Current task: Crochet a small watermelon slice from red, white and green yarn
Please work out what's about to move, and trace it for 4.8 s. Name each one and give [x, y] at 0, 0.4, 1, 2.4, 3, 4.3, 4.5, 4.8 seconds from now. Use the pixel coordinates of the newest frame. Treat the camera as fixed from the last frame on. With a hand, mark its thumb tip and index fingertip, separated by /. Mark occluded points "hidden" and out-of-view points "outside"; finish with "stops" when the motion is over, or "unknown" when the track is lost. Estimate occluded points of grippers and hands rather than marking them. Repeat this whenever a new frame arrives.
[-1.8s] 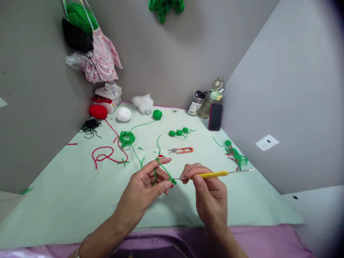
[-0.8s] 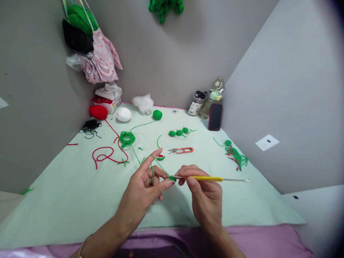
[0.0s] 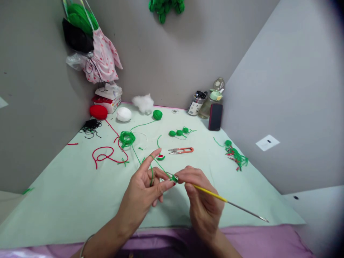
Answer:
yellow-handled crochet hook: [211, 193] [210, 191] [213, 180] [208, 171] [201, 215] [208, 170] [213, 176] [186, 216]
left hand: [176, 180]/[157, 149] [177, 178]/[159, 149] [172, 174]/[158, 149] [175, 175]/[172, 160] [176, 175]/[168, 154] [173, 173]/[172, 160] [172, 174]/[169, 159] [174, 173]/[168, 157]
right hand: [186, 182]/[176, 180] [188, 180]/[179, 179] [194, 178]/[183, 178] [191, 171]/[183, 172] [180, 184]/[169, 184] [193, 170]/[183, 172] [193, 175]/[183, 176] [180, 182]/[167, 181]

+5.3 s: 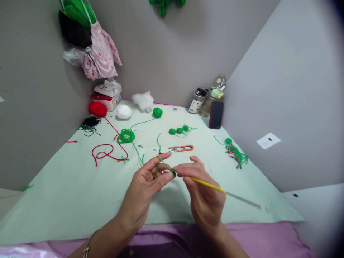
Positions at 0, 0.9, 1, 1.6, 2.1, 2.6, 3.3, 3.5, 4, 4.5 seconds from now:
yellow-handled crochet hook: [210, 186] [209, 169] [208, 169] [220, 172] [216, 172] [215, 173] [214, 175] [213, 173] [212, 173] [215, 179]
left hand: [176, 169]/[172, 154] [173, 170]/[173, 154] [172, 172]/[174, 155] [171, 169]/[171, 158] [171, 171]/[169, 172] [172, 171]/[170, 173] [175, 174]/[173, 166] [177, 175]/[173, 161] [176, 174]/[169, 155] [175, 176]/[167, 155]
right hand: [182, 174]/[172, 175] [190, 169]/[182, 172] [191, 167]/[183, 170] [200, 169]/[191, 172] [194, 169]/[186, 172] [194, 170]/[185, 173] [193, 172]/[184, 174] [194, 171]/[184, 174] [193, 171]/[185, 175] [191, 176]/[183, 179]

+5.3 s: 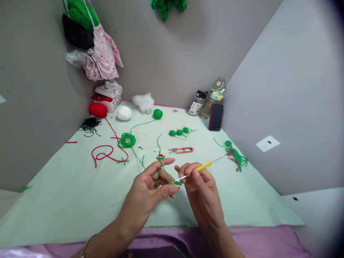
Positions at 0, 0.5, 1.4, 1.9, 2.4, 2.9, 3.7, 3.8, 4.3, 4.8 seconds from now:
yellow-handled crochet hook: [202, 168] [209, 178] [215, 177] [220, 188] [193, 213] [209, 181] [206, 168] [205, 167] [214, 203] [208, 183]
crocheted watermelon slice in progress: [177, 185] [174, 179] [170, 180] [169, 178] [170, 179] [172, 179] [174, 177] [173, 178] [167, 175] [172, 176]
left hand: [182, 182]/[175, 160] [177, 177]/[169, 155] [172, 172]/[161, 149] [173, 171]/[167, 154] [173, 170]/[170, 155] [175, 171]/[171, 153] [174, 171]/[172, 156] [174, 172]/[172, 156] [172, 174]/[167, 157] [175, 171]/[170, 153]
right hand: [193, 169]/[186, 175] [190, 175]/[183, 176] [195, 176]/[186, 177] [191, 178]/[181, 177] [179, 181]/[169, 178] [185, 175]/[178, 175] [191, 168]/[183, 170] [194, 166]/[185, 170] [185, 182]/[174, 182] [184, 174]/[176, 174]

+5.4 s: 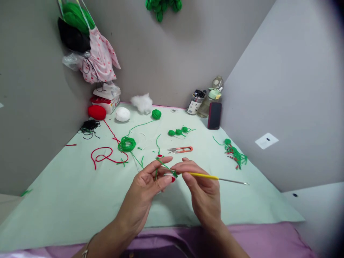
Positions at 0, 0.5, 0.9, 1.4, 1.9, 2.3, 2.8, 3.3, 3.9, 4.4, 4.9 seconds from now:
yellow-handled crochet hook: [204, 176] [212, 174] [196, 209] [187, 210] [206, 169] [211, 173] [215, 174] [218, 173] [209, 173] [204, 169] [214, 173]
crocheted watermelon slice in progress: [174, 177] [169, 176] [171, 175] [171, 175] [172, 176] [169, 176] [169, 176] [168, 173] [172, 179] stops
loose coil of green yarn: [127, 144] [127, 144] [129, 146] [129, 148] [129, 148] [129, 148] [130, 149] [132, 151] stops
left hand: [175, 171]/[171, 156] [172, 171]/[169, 157] [171, 170]/[168, 156] [174, 170]/[172, 157] [173, 172]/[173, 158] [171, 173]/[169, 160] [172, 170]/[172, 158] [171, 169]/[172, 159] [173, 172]/[173, 154] [176, 175]/[175, 158] [177, 175]/[175, 169]
right hand: [184, 171]/[177, 172] [192, 172]/[181, 174] [183, 179]/[170, 178] [181, 178]/[168, 177] [189, 169]/[180, 171] [192, 173]/[181, 174] [194, 173]/[184, 173] [193, 171]/[184, 171] [189, 171]/[180, 171] [190, 168]/[182, 170] [190, 169]/[186, 169]

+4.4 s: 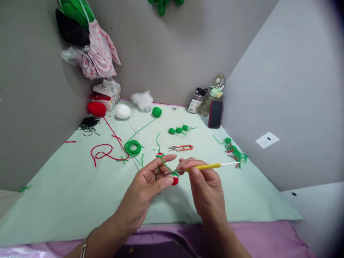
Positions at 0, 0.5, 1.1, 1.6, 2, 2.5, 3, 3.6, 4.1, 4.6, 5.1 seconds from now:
yellow-handled crochet hook: [205, 167] [215, 171] [224, 176] [221, 182] [221, 181] [211, 186] [211, 168] [211, 209] [214, 173] [210, 167] [210, 172]
crocheted watermelon slice in progress: [175, 178] [174, 178] [170, 175] [171, 176] [171, 177] [176, 181] [173, 176] [169, 173] [171, 175] [169, 178] [173, 178]
left hand: [177, 173]/[176, 155] [177, 173]/[176, 167] [172, 168]/[171, 166] [175, 171]/[172, 168] [175, 172]/[173, 169] [181, 176]/[174, 153] [174, 172]/[172, 155] [175, 173]/[168, 156] [172, 168]/[170, 153] [172, 170]/[170, 154] [177, 172]/[169, 152]
right hand: [191, 166]/[183, 168] [191, 167]/[186, 167] [197, 171]/[192, 171] [191, 175]/[187, 174] [192, 174]/[188, 174] [183, 177]/[178, 179] [193, 168]/[187, 171] [184, 180]/[174, 186] [192, 170]/[186, 171] [193, 168]/[185, 170] [186, 171]/[179, 170]

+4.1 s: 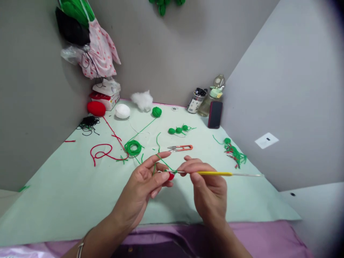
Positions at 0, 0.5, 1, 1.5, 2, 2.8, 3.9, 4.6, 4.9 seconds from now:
yellow-handled crochet hook: [214, 173] [210, 168] [210, 173] [213, 170] [213, 213] [212, 173] [206, 170] [212, 200] [216, 176]
left hand: [172, 168]/[170, 153] [173, 170]/[170, 154] [177, 173]/[170, 152] [174, 172]/[169, 153] [173, 172]/[167, 154] [170, 170]/[167, 153] [172, 169]/[173, 157] stops
right hand: [192, 170]/[186, 172] [193, 168]/[185, 170] [187, 171]/[179, 170] [193, 170]/[186, 173] [186, 182]/[175, 188] [192, 170]/[185, 173] [186, 168]/[180, 168] [183, 181]/[174, 183] [191, 173]/[182, 174]

